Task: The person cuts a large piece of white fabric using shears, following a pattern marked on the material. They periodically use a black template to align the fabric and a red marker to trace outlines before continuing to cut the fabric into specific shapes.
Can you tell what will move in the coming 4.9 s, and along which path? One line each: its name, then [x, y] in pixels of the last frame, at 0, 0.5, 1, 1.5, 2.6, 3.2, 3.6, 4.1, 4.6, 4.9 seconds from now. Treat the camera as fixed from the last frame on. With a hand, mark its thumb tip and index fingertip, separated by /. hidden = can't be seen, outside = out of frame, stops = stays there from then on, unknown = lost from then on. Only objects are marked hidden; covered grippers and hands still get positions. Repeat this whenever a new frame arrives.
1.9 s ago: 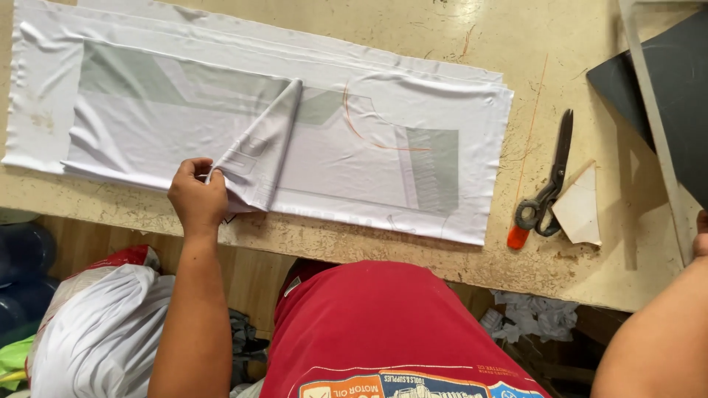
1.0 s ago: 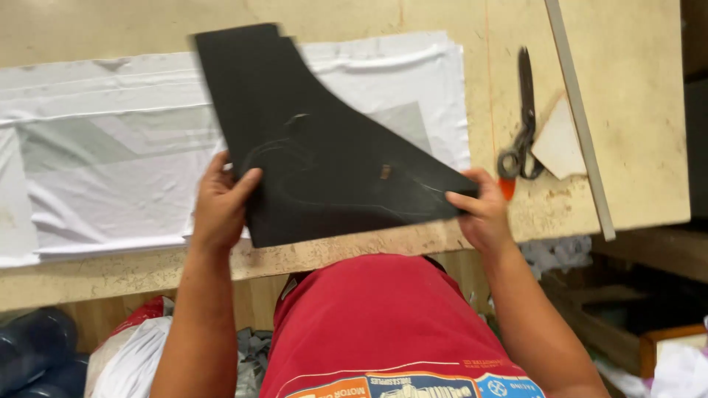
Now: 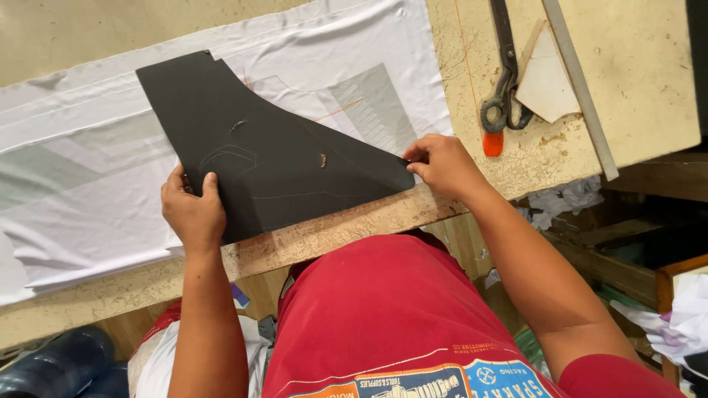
black pattern template: [260, 153] [262, 153] [468, 18] [546, 0] [546, 0] outside outside [251, 125] [257, 152] [260, 155]
folded white and grey sample shirt: [88, 205] [88, 205] [88, 205] [103, 196] [110, 195] [131, 190] [120, 188] [91, 198] stops
left hand: [211, 177]/[182, 166] [206, 178]/[176, 168] [131, 187]/[108, 185] [214, 220]/[210, 220] [202, 234]/[193, 230] [162, 222]/[143, 217] [205, 193]/[191, 188] [165, 158]/[140, 143] [206, 183]/[183, 167] [210, 187]/[187, 170]
right hand: [410, 170]/[406, 158] [410, 170]/[406, 159] [570, 33]/[578, 27] [634, 40]/[670, 29] [215, 224]/[213, 215] [576, 70]/[606, 72] [641, 34]/[657, 29] [398, 136]/[399, 118] [400, 158]/[394, 151] [396, 162]/[394, 153]

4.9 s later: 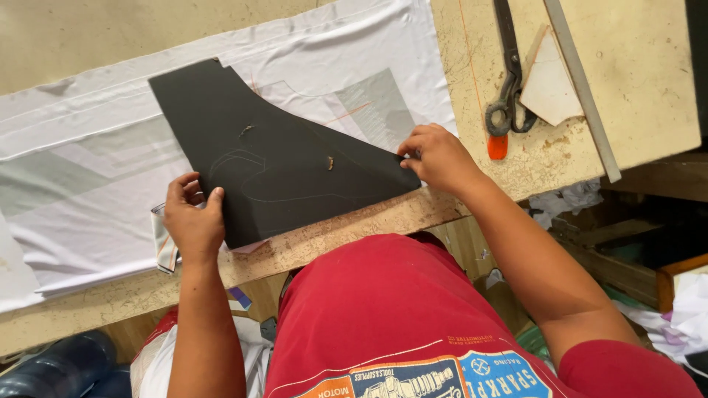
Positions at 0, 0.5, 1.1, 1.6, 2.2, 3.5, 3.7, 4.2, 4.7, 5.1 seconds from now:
red tailor's chalk: [498, 147] [498, 147] [498, 147] [498, 147] [498, 147] [498, 147] [501, 152] [508, 164] [321, 117] [288, 117]
left hand: [219, 192]/[196, 175] [316, 162]/[286, 123] [320, 170]/[285, 134] [333, 175]/[284, 133] [334, 174]/[285, 129] [335, 176]/[286, 131] [337, 175]/[288, 130] [334, 174]/[285, 132] [338, 180]/[287, 136] [338, 180]/[287, 136]
right hand: [403, 165]/[400, 157] [404, 166]/[400, 155] [403, 166]/[399, 156] [425, 170]/[419, 154] [419, 183]/[417, 160] [420, 183]/[417, 160] [454, 149]/[461, 143] [504, 170]/[517, 165] [322, 118]/[323, 105] [288, 119]/[283, 108]

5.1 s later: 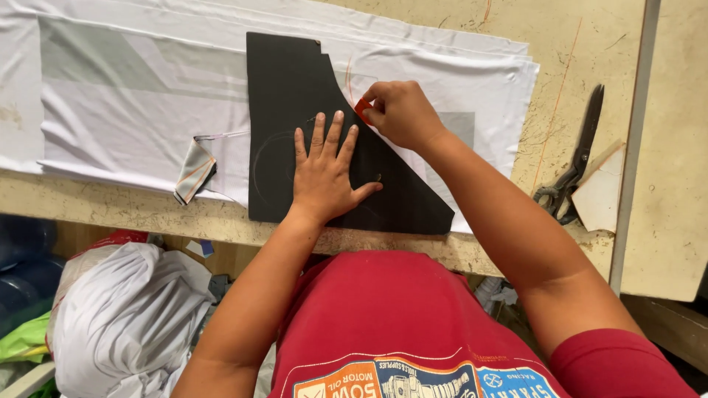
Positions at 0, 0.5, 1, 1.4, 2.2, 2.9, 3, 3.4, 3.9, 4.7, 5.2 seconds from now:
black pattern template: [323, 153] [323, 153] [320, 152] [331, 154] outside outside stops
red tailor's chalk: [363, 111] [569, 288] [547, 237] stops
large metal shears: [575, 168] [575, 168] [575, 168] [575, 168] [575, 168] [575, 168] [575, 168] [575, 168] [575, 168] [572, 166] [534, 197]
left hand: [382, 190]/[355, 128] [380, 185]/[354, 125] [290, 159]/[241, 113] [262, 132]/[251, 118] [435, 222]/[440, 227] [435, 224]/[429, 221] [433, 223]/[428, 220] [477, 154]/[485, 117] [474, 156]/[483, 111] [429, 231]/[429, 228] [438, 225]/[431, 222]
right hand: [363, 113]/[364, 100] [570, 290]/[565, 285] [482, 224]/[493, 220] [409, 185]/[424, 163] outside [454, 247]/[458, 230] [452, 246]/[457, 229] [453, 245]/[458, 231] [448, 249]/[456, 237] [548, 202]/[558, 199] [520, 215]/[514, 217]

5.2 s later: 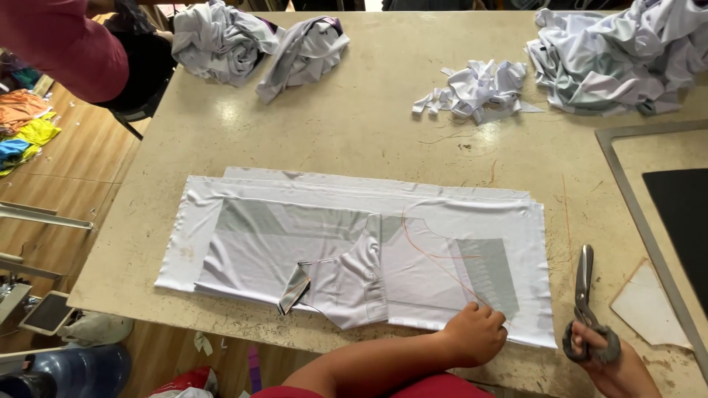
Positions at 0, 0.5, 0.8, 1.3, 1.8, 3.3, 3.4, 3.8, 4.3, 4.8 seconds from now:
large metal shears: [584, 310] [556, 389] outside outside outside [499, 378] [497, 378] [523, 386] [558, 364] [556, 355]
left hand: [498, 337]/[491, 336] [485, 346]/[490, 337] [493, 335]/[494, 333] [496, 334]/[496, 332] [495, 332]/[496, 331] [496, 330]/[497, 329] [496, 330]/[496, 329] [494, 330]/[494, 330] [498, 335]/[497, 335] [520, 360]/[507, 336]

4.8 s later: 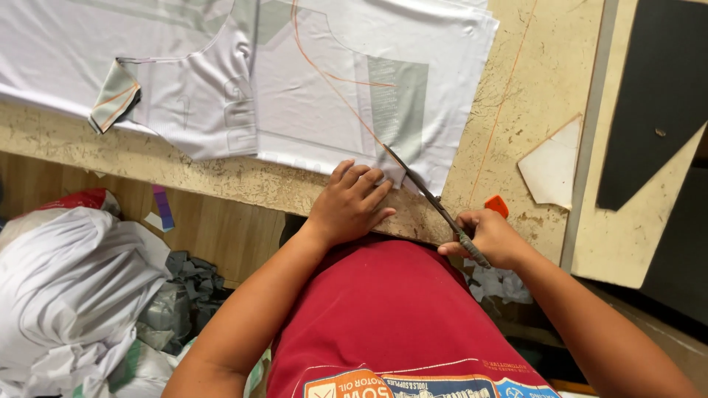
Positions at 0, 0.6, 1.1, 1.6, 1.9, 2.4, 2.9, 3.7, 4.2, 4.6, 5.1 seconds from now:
large metal shears: [437, 206] [437, 202] [418, 179] [390, 147] [388, 146] [374, 126] [354, 108] [308, 71] [298, 72] [295, 74] [344, 33]
left hand: [395, 209]/[389, 183] [396, 215]/[389, 186] [393, 214]/[388, 185] [392, 212]/[383, 187] [391, 211]/[384, 186] [330, 146]/[319, 122] [327, 145]/[314, 121] [264, 105]/[263, 71] [261, 98]/[261, 66] [231, 77]/[238, 53] [132, 48]/[104, 32]
right hand: [442, 253]/[459, 245] [446, 249]/[465, 242] [423, 228]/[440, 220] [394, 195]/[413, 190] [393, 197]/[411, 188] [377, 176]/[403, 172] [355, 161]/[384, 154] [286, 113]/[327, 122] [289, 119]/[294, 122] [265, 122]/[290, 130] [355, 76]/[372, 71]

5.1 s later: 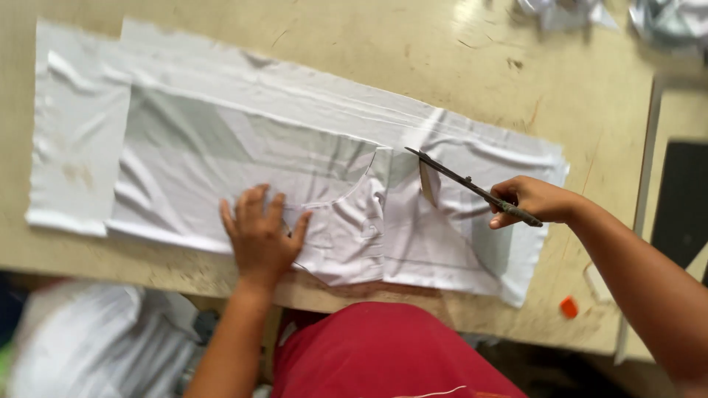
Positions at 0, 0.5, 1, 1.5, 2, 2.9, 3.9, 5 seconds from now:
large metal shears: [470, 186] [460, 161] [457, 163] [419, 152] [384, 142] [341, 128] [262, 108] [197, 94]
left hand: [310, 213]/[282, 198] [287, 214]/[260, 199] [283, 212]/[261, 198] [280, 215]/[259, 200] [278, 216]/[256, 201] [275, 216]/[254, 200] [271, 219]/[248, 202] [271, 221]/[249, 205]
right hand: [489, 227]/[495, 217] [488, 195]/[491, 184] [482, 196]/[489, 184] [451, 190]/[460, 176] [414, 178]/[422, 164] [374, 168]/[382, 154] [296, 147]/[310, 133] [233, 131]/[251, 115]

